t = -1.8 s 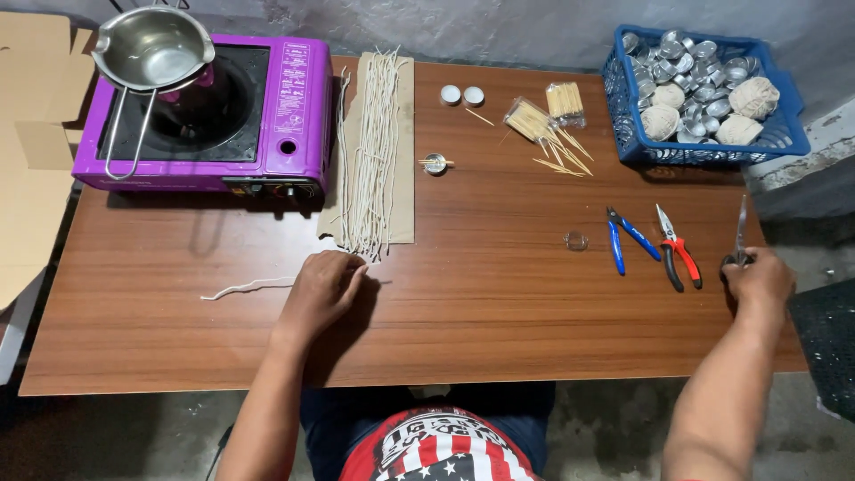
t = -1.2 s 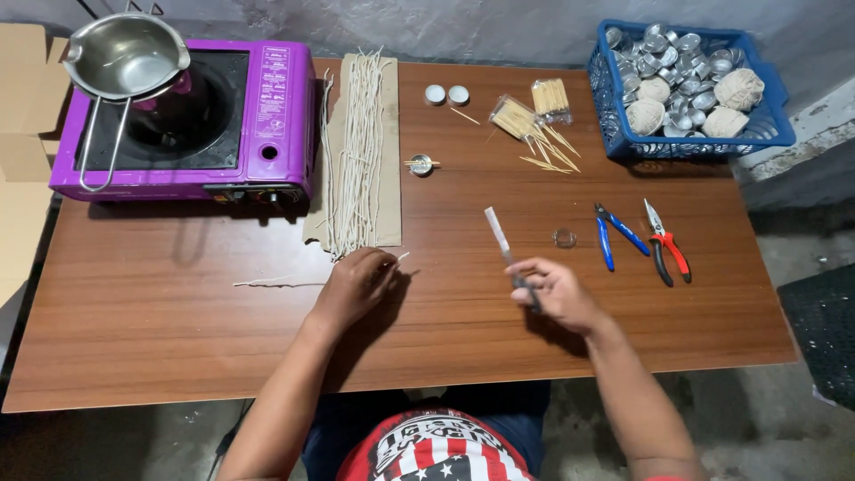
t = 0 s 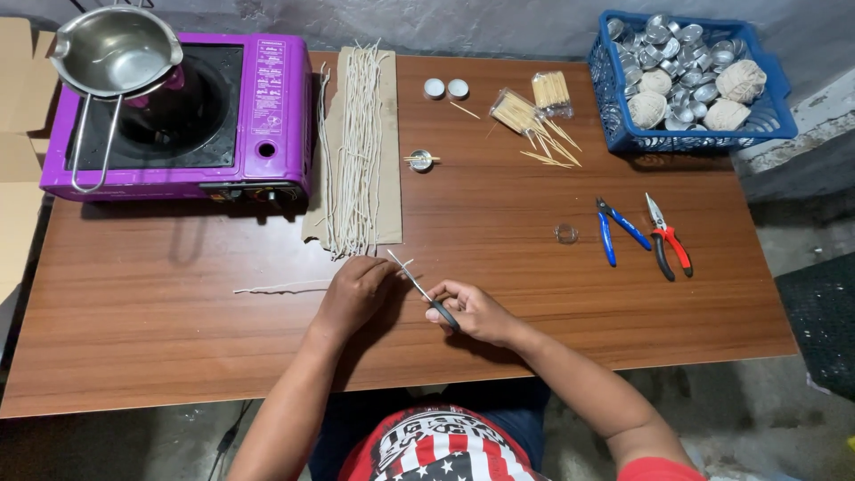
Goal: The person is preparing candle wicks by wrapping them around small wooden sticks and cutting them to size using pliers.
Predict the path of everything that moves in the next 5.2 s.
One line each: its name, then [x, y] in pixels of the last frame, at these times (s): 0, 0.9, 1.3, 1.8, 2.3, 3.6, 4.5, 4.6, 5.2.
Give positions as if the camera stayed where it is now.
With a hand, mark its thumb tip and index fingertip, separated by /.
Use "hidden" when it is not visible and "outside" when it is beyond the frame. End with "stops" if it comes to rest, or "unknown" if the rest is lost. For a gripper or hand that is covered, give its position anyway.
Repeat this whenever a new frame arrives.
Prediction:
black-handled scissors: [427, 297] [429, 298] [432, 299] [435, 301] [468, 286] [706, 224] stops
long white wick string: [318, 289] [319, 291] [322, 289] [321, 290] [285, 287] stops
left hand: [399, 271]/[399, 268] [401, 272]/[401, 272] [405, 272]/[406, 272] [406, 275]/[408, 272] [370, 273]/[370, 271] [418, 266]/[408, 276] [418, 270]/[417, 266] stops
right hand: [429, 317]/[426, 302] [428, 318]/[427, 303] [432, 319]/[431, 306] [433, 324]/[433, 308] [471, 312]/[466, 284] [707, 244]/[702, 235] [550, 125]/[547, 122] [547, 123]/[545, 120] [537, 128]/[535, 128]

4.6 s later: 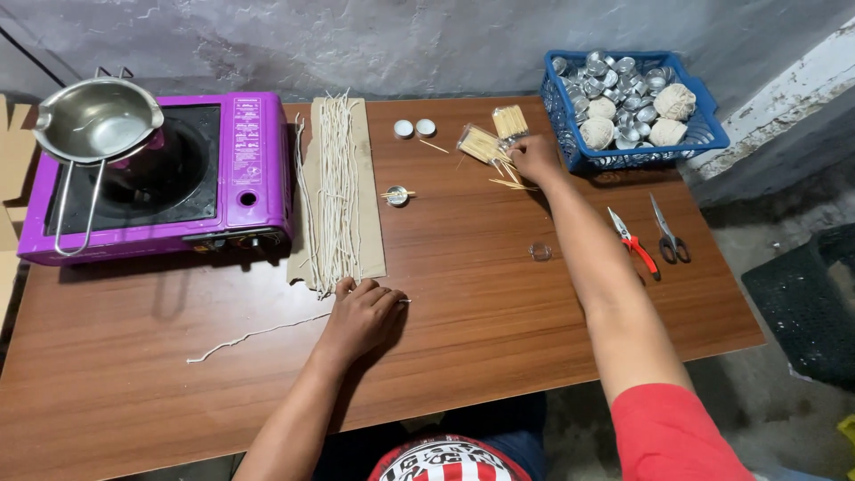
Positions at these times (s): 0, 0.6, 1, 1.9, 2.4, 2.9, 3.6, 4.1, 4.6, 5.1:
pair of wooden toothpicks: hidden hidden hidden [519, 164] [466, 233] [428, 289] stops
left hand: [401, 302]/[401, 297] [403, 301]/[400, 296] [401, 302]/[399, 297] [402, 303]/[399, 297] [410, 292]/[411, 284] [421, 292]/[419, 286] [420, 293]/[418, 282] [419, 290]/[411, 285] [415, 296]/[413, 292] [415, 301]/[413, 296]
right hand: [509, 153]/[507, 150] [500, 158]/[499, 157] [499, 161]/[499, 161] [519, 170]/[516, 162] [474, 245]/[471, 231] [434, 304]/[429, 289] [433, 308]/[428, 294] [435, 288]/[431, 286] [433, 294]/[430, 291] [430, 293]/[429, 290]

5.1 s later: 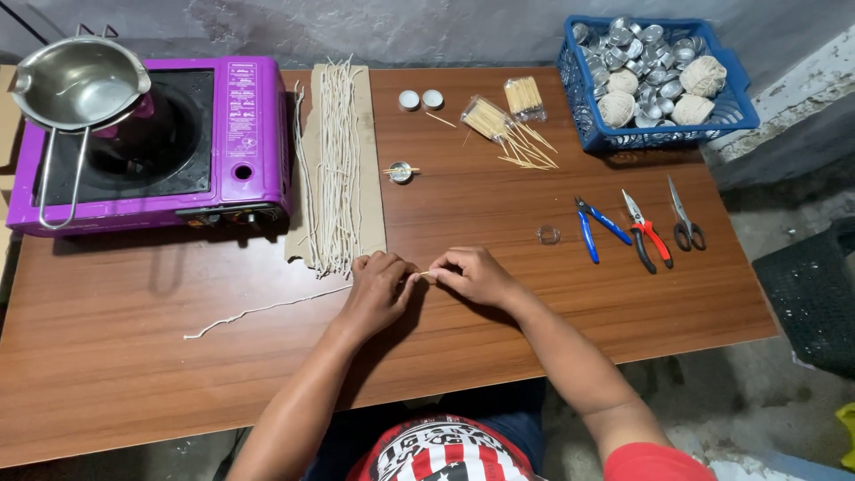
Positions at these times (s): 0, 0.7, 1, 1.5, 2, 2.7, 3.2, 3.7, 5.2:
pair of wooden toothpicks: [425, 274] [412, 260] [418, 259] [426, 254] [429, 260] [426, 257] [427, 256] [430, 258] [435, 275]
small translucent rubber band: [548, 234] [548, 234] [514, 243] [455, 288] [451, 287] [446, 288] [447, 292] [448, 296] [453, 300]
left hand: [416, 281]/[415, 276] [407, 267]/[406, 264] [414, 265]/[411, 263] [417, 262]/[419, 260] [422, 265]/[421, 264] [422, 263]/[420, 262] [421, 260]/[420, 258] [425, 262]/[422, 261] [421, 277]/[427, 279]
right hand: [432, 275]/[430, 271] [562, 218]/[564, 213] [514, 219]/[510, 214] [436, 266]/[435, 259] [439, 256]/[438, 254] [440, 257]/[438, 248] [434, 261]/[432, 253] [431, 267]/[430, 261] [435, 281]/[430, 274]

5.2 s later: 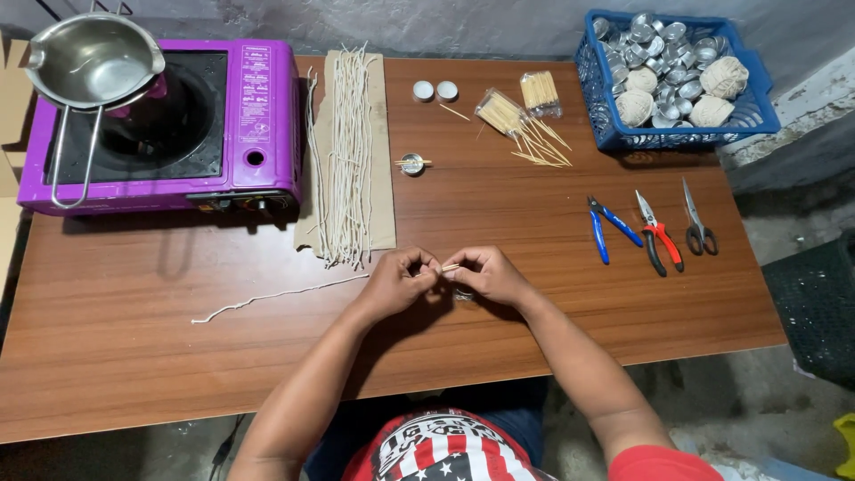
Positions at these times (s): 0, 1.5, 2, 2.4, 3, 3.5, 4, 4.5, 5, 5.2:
pair of wooden toothpicks: [445, 269] [437, 252] [440, 255] [445, 274] [441, 275] [438, 256] [440, 256] [445, 275] [445, 285] [440, 281]
left hand: [431, 269]/[437, 272] [437, 257]/[439, 256] [436, 258]/[437, 258] [438, 279]/[440, 280] [440, 278]/[435, 276] [431, 261]/[431, 262] [437, 261]/[438, 259] [439, 278]/[441, 277] [438, 290]/[440, 289] [438, 288]/[432, 294]

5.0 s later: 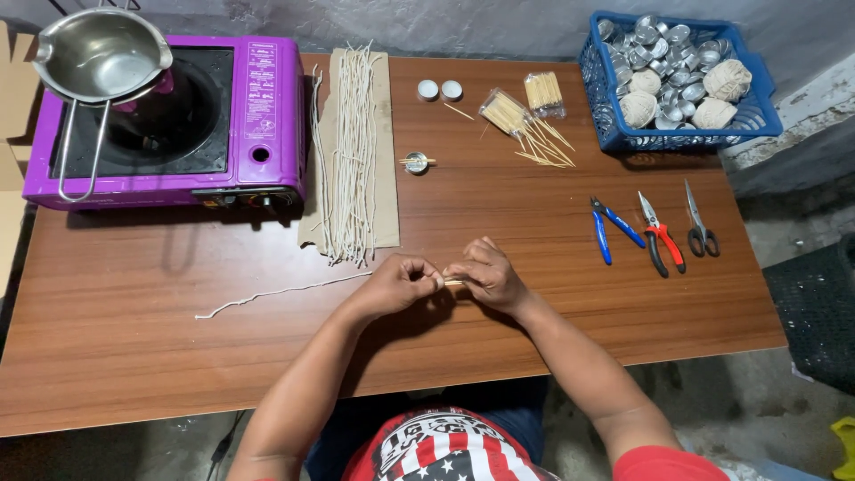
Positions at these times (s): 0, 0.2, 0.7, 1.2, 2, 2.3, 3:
pair of wooden toothpicks: [449, 282] [443, 278] [443, 255] [444, 254] [447, 256] [448, 260] [434, 249]
left hand: [442, 286]/[444, 286] [441, 285]/[435, 291] [439, 263]/[440, 264] [439, 257]/[441, 258] [441, 264]/[447, 260] [446, 270]/[451, 266] [435, 255]/[438, 252]
right hand: [450, 276]/[446, 273] [448, 271]/[447, 269] [446, 263]/[447, 261] [446, 263]/[448, 260] [456, 255]/[451, 258] [456, 260]/[452, 261] [576, 229]/[602, 215]

